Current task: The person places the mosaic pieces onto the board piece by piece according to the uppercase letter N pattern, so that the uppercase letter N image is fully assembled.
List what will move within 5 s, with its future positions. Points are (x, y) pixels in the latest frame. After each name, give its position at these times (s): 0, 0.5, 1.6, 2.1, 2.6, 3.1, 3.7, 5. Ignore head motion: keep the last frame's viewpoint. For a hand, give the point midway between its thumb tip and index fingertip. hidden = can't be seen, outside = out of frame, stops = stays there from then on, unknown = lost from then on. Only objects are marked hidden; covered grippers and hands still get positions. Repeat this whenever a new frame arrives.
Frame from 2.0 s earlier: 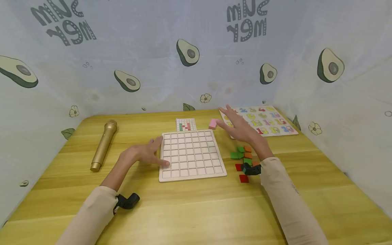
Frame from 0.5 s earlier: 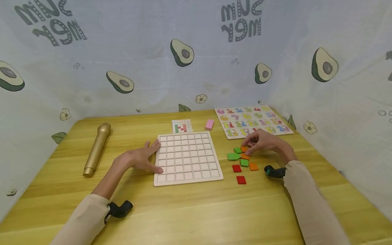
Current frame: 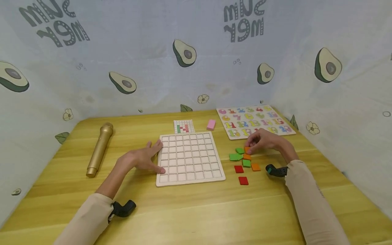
orange square mosaic tile: (247, 150) (246, 150) (233, 146) (223, 145) (208, 145) (200, 146) (194, 147) (194, 148)
right hand: (255, 151) (253, 149) (239, 144) (231, 143) (217, 143) (208, 143) (203, 144) (207, 141)

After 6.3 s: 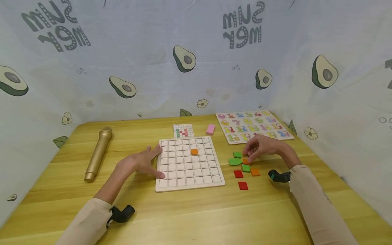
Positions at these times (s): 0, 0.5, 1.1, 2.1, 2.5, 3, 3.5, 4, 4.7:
orange square mosaic tile: (246, 161) (246, 161) (245, 162) (244, 160) (239, 155) (235, 152) (226, 151) (217, 151) (201, 154)
right hand: (254, 159) (255, 162) (256, 163) (253, 159) (250, 154) (244, 149) (235, 149) (227, 150) (210, 151)

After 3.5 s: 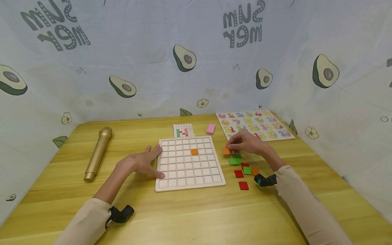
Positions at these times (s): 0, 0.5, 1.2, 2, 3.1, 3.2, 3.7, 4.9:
orange square mosaic tile: (226, 151) (218, 151) (202, 154) (196, 157) stops
right hand: (235, 149) (227, 149) (211, 151) (205, 153) (204, 157) (204, 158) (205, 153) (251, 162)

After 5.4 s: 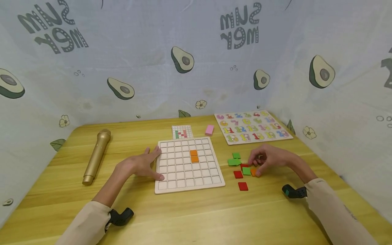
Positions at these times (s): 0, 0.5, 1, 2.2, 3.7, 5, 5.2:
orange square mosaic tile: (255, 171) (253, 170) (247, 168) (218, 161) (196, 162) (196, 166) (196, 165)
right hand: (260, 171) (259, 171) (255, 170) (227, 161) (203, 161) (202, 165) (205, 162)

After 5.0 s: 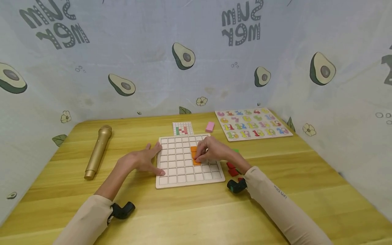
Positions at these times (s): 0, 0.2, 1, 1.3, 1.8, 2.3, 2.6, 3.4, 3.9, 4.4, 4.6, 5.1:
red square mosaic tile: (231, 165) (231, 165) (231, 165) (231, 163) (231, 163) (228, 161) (226, 159) (225, 158) (215, 158) (207, 161) (204, 162) (199, 167)
right hand: (202, 162) (206, 159) (232, 164) (236, 164) (238, 163) (236, 161) (233, 159) (231, 157) (223, 156) (215, 159) (211, 161) (206, 165)

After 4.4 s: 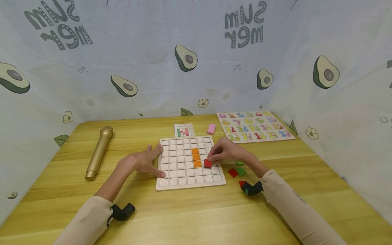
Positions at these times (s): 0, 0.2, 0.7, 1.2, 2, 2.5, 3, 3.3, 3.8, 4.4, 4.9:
red square mosaic tile: (208, 163) (205, 164) (200, 170) stops
right hand: (216, 161) (213, 163) (207, 168) (206, 169) (205, 171) (213, 166) (227, 161) (234, 164) (237, 168) (239, 172) (239, 171)

